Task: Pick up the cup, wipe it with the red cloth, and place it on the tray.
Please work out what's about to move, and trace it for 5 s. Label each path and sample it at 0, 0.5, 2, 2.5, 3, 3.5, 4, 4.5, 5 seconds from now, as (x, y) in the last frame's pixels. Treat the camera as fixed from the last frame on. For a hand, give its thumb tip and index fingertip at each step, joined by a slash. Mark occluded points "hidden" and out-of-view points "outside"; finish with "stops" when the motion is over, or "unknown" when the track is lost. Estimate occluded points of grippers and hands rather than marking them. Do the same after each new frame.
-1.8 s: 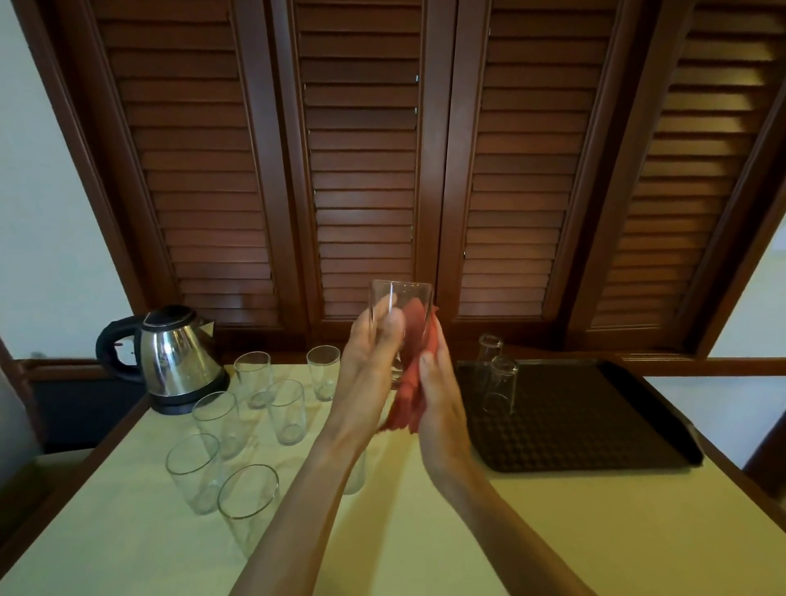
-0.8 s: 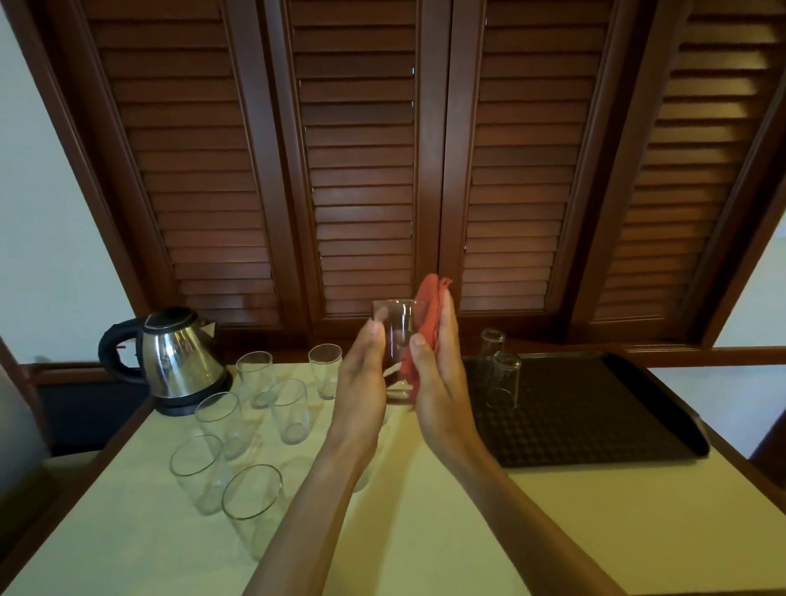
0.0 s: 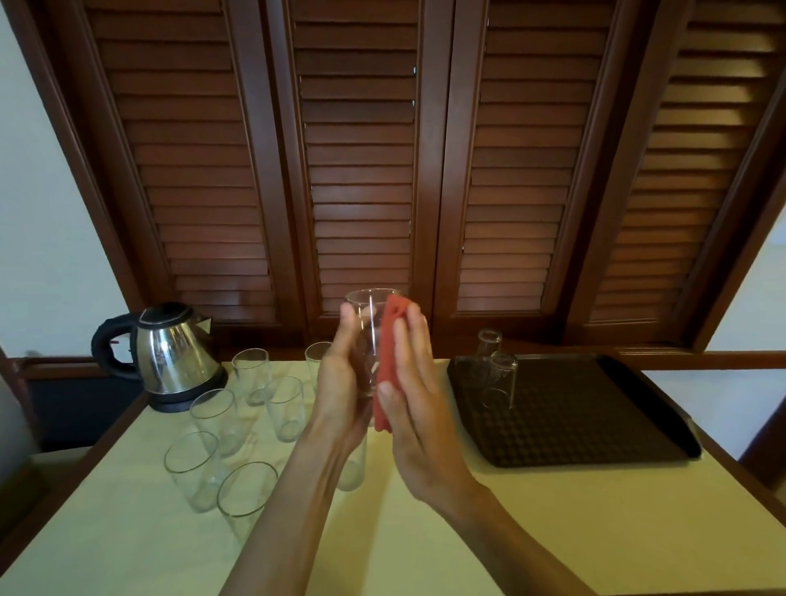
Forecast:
clear drinking glass: (372, 342) (380, 356) (381, 355) (378, 346) (385, 363) (385, 380) (387, 405) (393, 385) (380, 364)
red cloth: (389, 359) (400, 337) (406, 337) (398, 351) (402, 342) (398, 401) (405, 389) (418, 384) (423, 434)
left hand: (347, 310)/(404, 317) (351, 318)/(400, 319) (356, 319)/(404, 327) (353, 311)/(398, 315) (366, 322)/(411, 325) (360, 352)/(388, 341) (375, 367)/(413, 368) (389, 356)/(418, 354) (391, 366)/(360, 336)
right hand: (383, 373)/(400, 313) (394, 350)/(420, 294) (397, 346)/(421, 295) (390, 368)/(408, 310) (400, 350)/(419, 299) (397, 411)/(416, 355) (401, 400)/(413, 348) (413, 381)/(429, 331) (419, 415)/(412, 381)

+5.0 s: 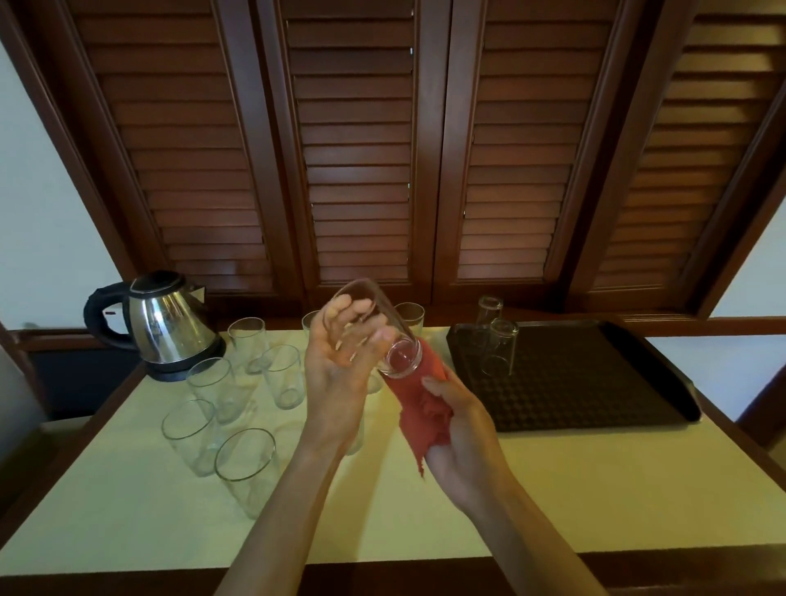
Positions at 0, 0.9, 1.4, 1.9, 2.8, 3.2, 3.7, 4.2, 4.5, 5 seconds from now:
clear drinking glass: (375, 329) (389, 347) (388, 339) (380, 310) (390, 321) (406, 328) (399, 321) (370, 325) (393, 323) (390, 343)
red cloth: (419, 399) (439, 340) (417, 320) (420, 369) (403, 385) (405, 352) (394, 335) (442, 417) (411, 349) (417, 304)
left hand: (385, 331)/(354, 301) (414, 381)/(370, 341) (393, 343)/(390, 317) (387, 309)/(398, 306) (380, 320)/(405, 322) (399, 337)/(418, 327) (393, 332)/(409, 324) (367, 332)/(380, 314) (378, 306)/(410, 306) (367, 303)/(415, 303)
right hand: (414, 380)/(408, 346) (452, 321)/(441, 296) (417, 332)/(423, 282) (410, 394)/(428, 340) (408, 438)/(390, 351) (383, 427)/(385, 315) (408, 397)/(386, 303) (450, 395)/(428, 381) (396, 372)/(402, 312) (400, 314)/(425, 258)

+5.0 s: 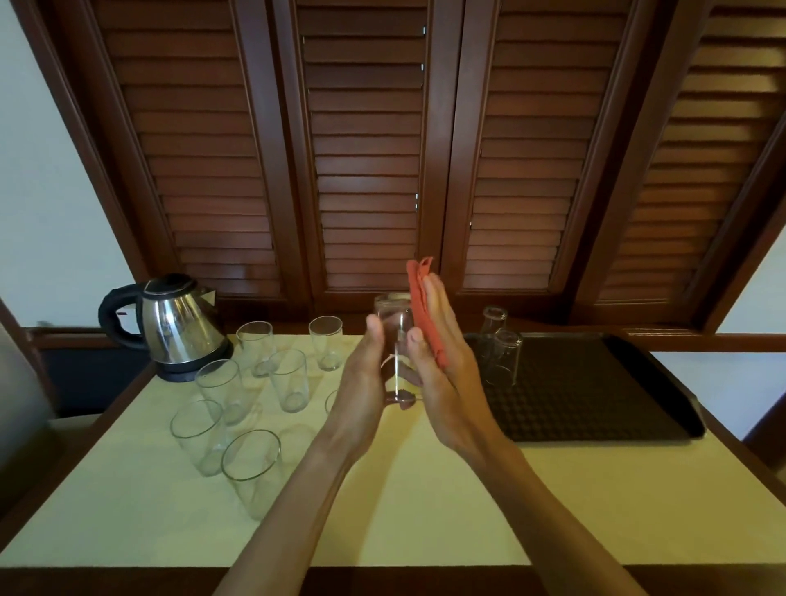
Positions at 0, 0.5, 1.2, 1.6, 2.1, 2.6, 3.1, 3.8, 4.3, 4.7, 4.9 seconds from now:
clear drinking glass: (397, 349) (386, 345) (395, 358) (385, 343) (384, 334) (403, 335) (400, 336) (433, 341) (513, 378) (521, 391) (523, 390)
red cloth: (424, 312) (434, 343) (415, 328) (416, 335) (413, 348) (454, 356) (462, 366) (539, 390) (557, 447) stops
left hand: (375, 309)/(422, 311) (406, 392)/(396, 333) (413, 403)/(411, 337) (406, 391)/(395, 329) (378, 305)/(415, 316) (413, 325)/(418, 334) (429, 344)/(405, 321) (457, 348)/(423, 316) (531, 402)/(507, 358) (541, 407)/(514, 368) (540, 402)/(513, 368)
right hand: (407, 321)/(432, 267) (431, 337)/(414, 299) (415, 331)/(394, 307) (417, 345)/(402, 304) (414, 357)/(412, 313) (462, 340)/(458, 308) (489, 330)/(451, 329) (561, 361)/(541, 359) (551, 460)/(549, 417) (555, 462)/(561, 420) (553, 460)/(559, 422)

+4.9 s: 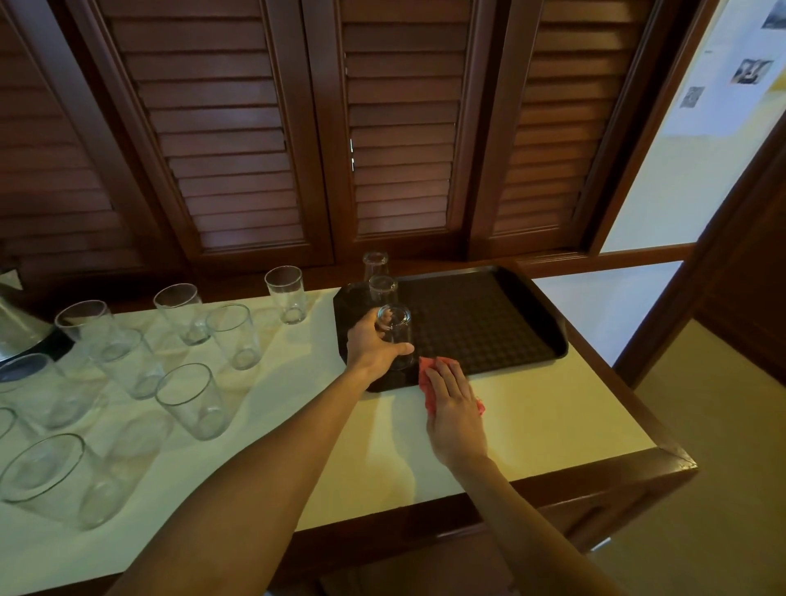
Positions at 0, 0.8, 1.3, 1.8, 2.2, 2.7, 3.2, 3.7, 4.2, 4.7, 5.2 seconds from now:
clear drinking glass: (193, 401) (193, 401) (199, 401) (188, 379) (156, 301) (122, 299) (113, 269) (167, 293) (111, 263) (161, 300) (165, 297)
red cloth: (436, 386) (430, 386) (318, 405) (290, 388) (157, 323) (100, 307) (82, 324) (173, 269) (125, 324) (127, 267) (162, 282)
left hand: (413, 346)/(389, 314) (346, 343)/(328, 323) (223, 413)/(163, 355) (211, 394)/(174, 369) (133, 285)/(181, 279) (51, 260)/(152, 250) (36, 208)/(155, 234) (108, 236)/(193, 246) (26, 201)/(145, 219) (107, 247)/(202, 244) (112, 249)/(204, 251)
right hand: (427, 401)/(433, 362) (428, 407)/(419, 373) (327, 422)/(314, 391) (295, 378)/(289, 372) (132, 349)/(164, 283) (56, 334)/(125, 242) (49, 360)/(94, 264) (138, 281)/(200, 207) (88, 348)/(133, 259) (96, 288)/(144, 208) (132, 295)/(175, 227)

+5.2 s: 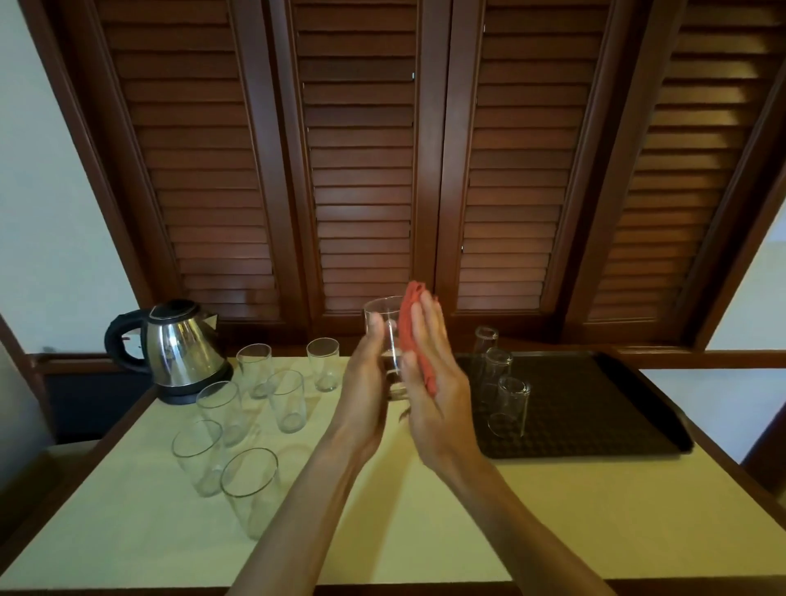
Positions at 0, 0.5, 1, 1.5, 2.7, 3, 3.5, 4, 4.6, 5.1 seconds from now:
clear drinking glass: (388, 348) (375, 320) (392, 346) (381, 330) (376, 328) (382, 321) (395, 339) (380, 321) (377, 328) (406, 335)
red cloth: (414, 337) (398, 367) (418, 324) (395, 356) (394, 349) (394, 338) (423, 307) (406, 358) (398, 357) (435, 317)
left hand: (379, 311)/(414, 316) (350, 287)/(385, 295) (361, 320)/(404, 319) (369, 303)/(400, 312) (361, 301)/(404, 308) (372, 300)/(401, 298) (389, 309)/(419, 315) (364, 291)/(397, 297) (367, 304)/(397, 308) (394, 315)/(425, 317)
right hand: (405, 343)/(418, 299) (387, 382)/(397, 328) (408, 331)/(423, 287) (386, 364)/(397, 318) (383, 359)/(393, 309) (380, 351)/(394, 300) (415, 310)/(434, 275) (395, 358)/(407, 313) (392, 368)/(396, 320) (428, 322)/(442, 284)

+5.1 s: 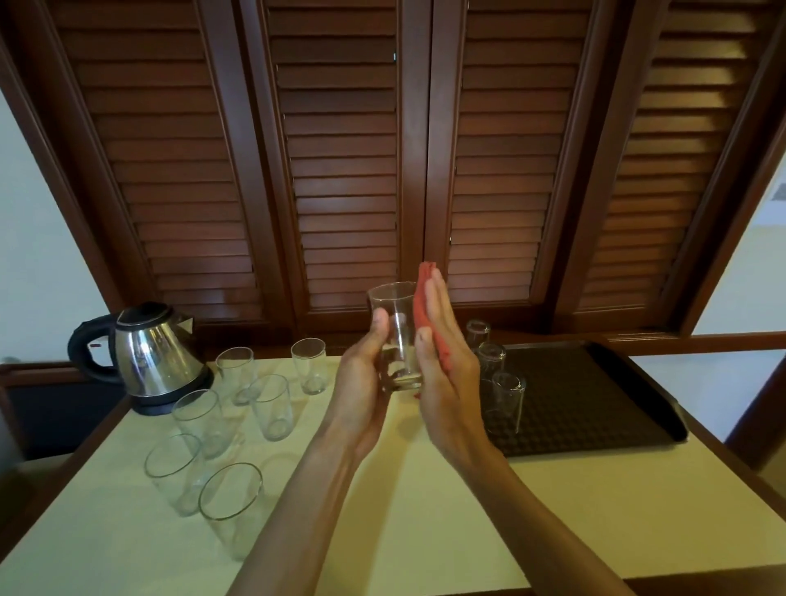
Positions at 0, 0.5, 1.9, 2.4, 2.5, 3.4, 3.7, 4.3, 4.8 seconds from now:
clear drinking glass: (397, 337) (379, 324) (393, 335) (379, 317) (384, 323) (376, 325) (367, 328) (389, 352) (361, 316)
red cloth: (427, 317) (411, 362) (424, 333) (409, 365) (410, 371) (409, 356) (408, 361) (423, 347) (408, 391)
left hand: (382, 315)/(416, 315) (374, 299)/(399, 299) (390, 317)/(403, 301) (356, 294)/(378, 284) (358, 296)/(376, 284) (358, 303)/(386, 292) (375, 305)/(385, 297) (400, 323)/(398, 309) (379, 311)/(348, 285)
right hand: (420, 323)/(433, 280) (406, 354)/(413, 303) (427, 315)/(433, 278) (411, 347)/(417, 302) (412, 350)/(417, 307) (414, 343)/(417, 296) (410, 345)/(407, 301) (434, 321)/(419, 289) (445, 352)/(409, 337)

